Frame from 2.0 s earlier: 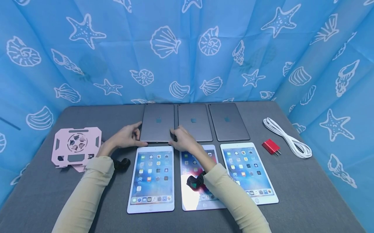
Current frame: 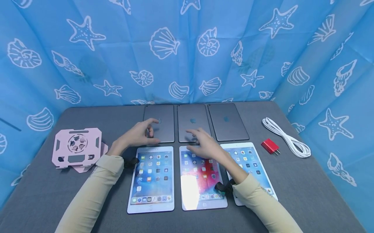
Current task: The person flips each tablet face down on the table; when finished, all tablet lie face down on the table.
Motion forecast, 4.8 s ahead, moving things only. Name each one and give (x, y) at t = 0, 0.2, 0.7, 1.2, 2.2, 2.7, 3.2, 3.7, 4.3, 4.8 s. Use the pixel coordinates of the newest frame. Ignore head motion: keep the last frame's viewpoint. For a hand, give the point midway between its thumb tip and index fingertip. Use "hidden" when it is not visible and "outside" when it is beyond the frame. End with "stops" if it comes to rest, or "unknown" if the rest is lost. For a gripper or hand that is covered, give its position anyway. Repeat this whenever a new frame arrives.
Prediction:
gold tablet with white front: (247, 171) (247, 171) (247, 171) (247, 171) (247, 171) (247, 172) (250, 170) (250, 169) (254, 168) (261, 167)
left hand: (163, 131) (174, 131) (203, 136) (223, 145) (231, 153) (230, 154) (230, 153) (230, 154) (234, 153) (241, 153)
right hand: (190, 139) (203, 143) (232, 154) (259, 174) (270, 187) (270, 187) (273, 183) (273, 183) (277, 180) (283, 179)

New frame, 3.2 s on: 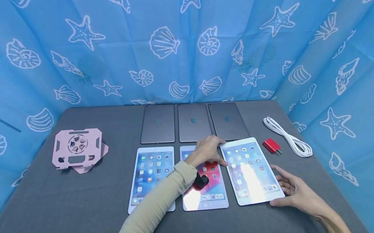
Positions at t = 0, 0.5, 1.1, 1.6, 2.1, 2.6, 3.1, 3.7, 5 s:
gold tablet with white front: (251, 170) (251, 169) (255, 168) (263, 167) (261, 165) (257, 165) (255, 165) (249, 165) (238, 166)
left hand: (231, 153) (231, 154) (235, 153) (242, 153) (245, 150) (256, 135) (255, 135) (249, 133) (234, 139)
right hand: (275, 183) (274, 183) (278, 181) (284, 180) (280, 178) (273, 179) (262, 182) (253, 188) (247, 189)

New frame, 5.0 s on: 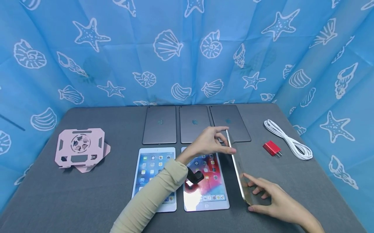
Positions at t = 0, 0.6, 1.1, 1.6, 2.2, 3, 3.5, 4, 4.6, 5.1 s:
gold tablet with white front: (239, 167) (241, 168) (245, 169) (247, 171) stops
left hand: (236, 140) (233, 142) (231, 153) (231, 152) (232, 154) (231, 153) (233, 157) (217, 154) (191, 153) (189, 155)
right hand: (248, 190) (255, 191) (265, 192) (270, 189) (272, 189) (266, 188) (253, 181) (244, 176) (229, 157) (217, 154)

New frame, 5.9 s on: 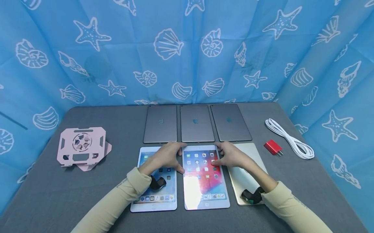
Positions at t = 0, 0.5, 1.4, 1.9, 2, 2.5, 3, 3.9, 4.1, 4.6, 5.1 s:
gold tablet with white front and red wallpaper: (204, 176) (205, 175) (206, 172) (210, 170) (210, 170) (212, 169) (210, 169) (200, 169) (198, 170) (194, 171) (196, 173)
left hand: (190, 158) (190, 157) (195, 157) (201, 156) (203, 156) (210, 161) (209, 139) (202, 136) (199, 137) (189, 140) (186, 147)
right hand: (216, 154) (217, 153) (220, 142) (220, 137) (219, 137) (216, 135) (212, 135) (204, 152) (204, 154) (203, 156) (208, 157)

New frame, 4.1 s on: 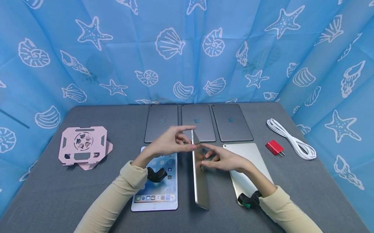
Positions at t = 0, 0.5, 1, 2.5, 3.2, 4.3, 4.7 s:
left hand: (200, 137) (191, 140) (187, 147) (192, 154) (192, 154) (153, 153) (150, 157)
right hand: (205, 154) (205, 156) (209, 157) (216, 157) (211, 156) (179, 154) (180, 154)

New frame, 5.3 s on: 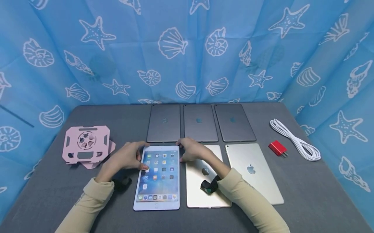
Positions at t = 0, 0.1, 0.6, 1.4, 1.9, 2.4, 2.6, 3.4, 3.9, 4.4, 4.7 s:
white tablet with blue wallpaper: (159, 177) (159, 177) (158, 177) (157, 175) (160, 174) (164, 173) (166, 172) (176, 171) (178, 169) (175, 169) (174, 169)
left hand: (152, 156) (152, 156) (152, 156) (152, 155) (155, 155) (161, 155) (165, 155) (174, 155) (180, 154) (178, 143) (177, 134)
right hand: (181, 153) (181, 154) (181, 154) (180, 145) (181, 143) (183, 142) (185, 140) (187, 137) (184, 135) (180, 135) (180, 135)

